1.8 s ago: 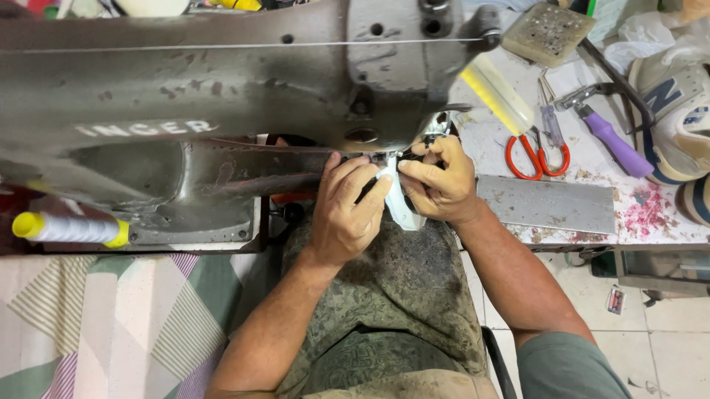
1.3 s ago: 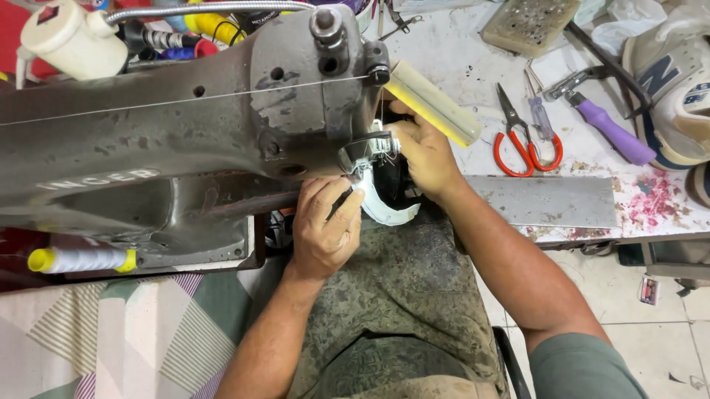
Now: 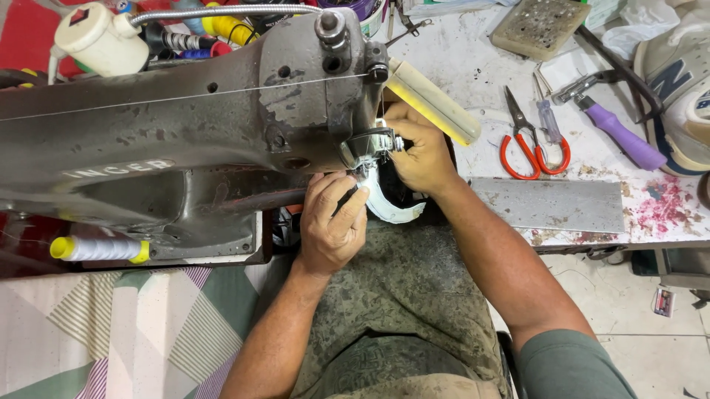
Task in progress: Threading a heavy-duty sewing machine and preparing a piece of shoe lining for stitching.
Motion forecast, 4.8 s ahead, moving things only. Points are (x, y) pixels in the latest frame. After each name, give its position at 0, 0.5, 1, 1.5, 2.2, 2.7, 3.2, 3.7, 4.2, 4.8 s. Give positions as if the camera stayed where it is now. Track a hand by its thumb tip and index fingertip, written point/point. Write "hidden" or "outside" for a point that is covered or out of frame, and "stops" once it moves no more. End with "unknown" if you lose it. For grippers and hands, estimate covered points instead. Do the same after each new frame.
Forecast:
left hand: (361, 197)/(367, 189) (362, 198)/(369, 189) (365, 200)/(371, 190) (370, 219)/(366, 209) (387, 216)/(377, 197) (384, 213)/(376, 194) (380, 212)/(372, 189) (378, 207)/(371, 184) (379, 208)/(371, 184) (374, 206)/(369, 183)
right hand: (382, 140)/(371, 125) (398, 140)/(389, 134) (397, 140)/(392, 125) (390, 182)/(393, 174) (389, 193)/(378, 183) (389, 193)/(379, 181) (387, 197)/(376, 181) (387, 196)/(375, 178) stops

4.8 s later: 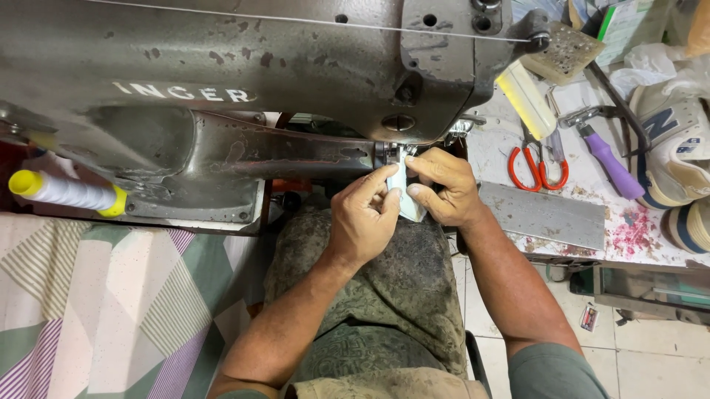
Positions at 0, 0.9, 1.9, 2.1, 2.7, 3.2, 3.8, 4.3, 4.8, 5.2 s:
white curved shoe lining piece: (403, 188) (400, 187) (400, 183) (399, 182) (399, 181) (397, 179) (396, 175) (392, 167) stops
left hand: (394, 190)/(395, 167) (393, 188)/(396, 166) (396, 189)/(398, 169) (393, 185)/(397, 166) (397, 189)/(397, 167) (395, 185)/(397, 163) (393, 180)/(396, 162) (395, 183)/(397, 177) (394, 178)/(397, 176) (392, 174)/(395, 169)

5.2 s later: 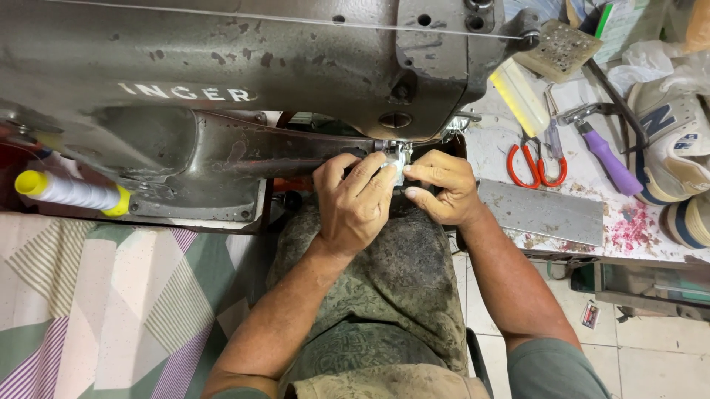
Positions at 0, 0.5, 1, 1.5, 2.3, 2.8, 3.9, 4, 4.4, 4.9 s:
left hand: (392, 173)/(395, 167) (395, 175)/(379, 155) (393, 170)/(367, 137) (387, 172)/(372, 134) (390, 168)/(378, 140) (385, 163)/(382, 118) (384, 162)/(381, 137) (384, 163)/(380, 140) (389, 167)/(381, 162) (392, 164)/(381, 160)
right hand: (407, 188)/(401, 170) (407, 184)/(405, 172) (405, 183)/(406, 174) (402, 183)/(404, 178) (400, 182)/(404, 179) (397, 183)/(403, 181) (395, 185)/(401, 180) (395, 185)/(400, 180) (394, 186)/(400, 181) (412, 166)/(412, 159)

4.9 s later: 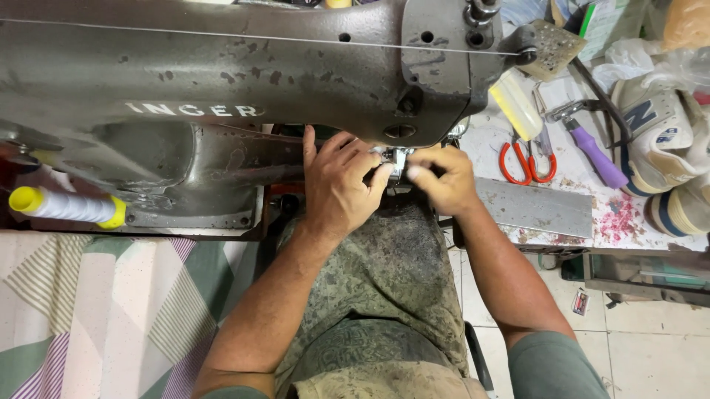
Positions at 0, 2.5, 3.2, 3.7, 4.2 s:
white curved shoe lining piece: (395, 164) (382, 155) (389, 169) (387, 168) (377, 153)
right hand: (409, 168)/(408, 160) (400, 146)/(400, 150) (395, 149)/(398, 153) (396, 149)/(400, 155) (394, 142)/(396, 150)

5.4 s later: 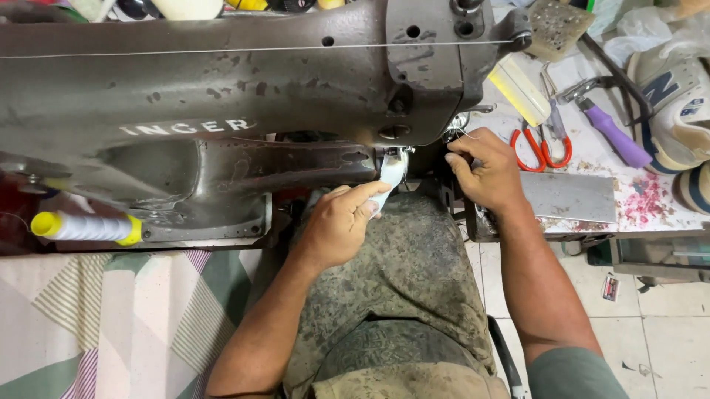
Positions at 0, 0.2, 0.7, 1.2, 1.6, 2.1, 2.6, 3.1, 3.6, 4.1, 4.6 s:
left hand: (372, 204)/(387, 187) (371, 205)/(386, 187) (373, 207)/(389, 184) (376, 208)/(390, 184) (376, 207)/(390, 182) (380, 204)/(392, 179) (382, 204)/(394, 178) (379, 193)/(390, 174) (382, 190)/(392, 167) (384, 194)/(393, 168) (387, 208)/(397, 181)
right hand: (448, 154)/(449, 146) (446, 156)/(447, 150) (448, 155)/(449, 149) (448, 156)/(449, 151) (445, 161)/(447, 159) stops

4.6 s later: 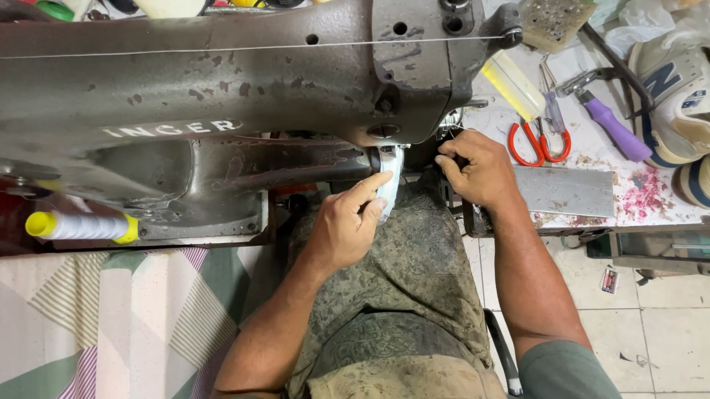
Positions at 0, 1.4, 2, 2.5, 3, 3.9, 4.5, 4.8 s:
cream and yellow LED work lamp: (514, 86) (514, 86) (514, 86) (514, 86) (514, 86) (514, 86) (514, 86) (542, 74)
left hand: (381, 201)/(391, 173) (385, 196)/(390, 167) (389, 196)/(393, 170) (389, 194)/(394, 166) (385, 188)/(392, 163) stops
right hand: (438, 156)/(442, 155) (439, 160)/(442, 155) (439, 160)/(441, 156) (437, 159)/(441, 155) (437, 160)/(441, 155) (438, 159)/(441, 154) (593, 129)/(609, 96) (560, 92)/(544, 49)

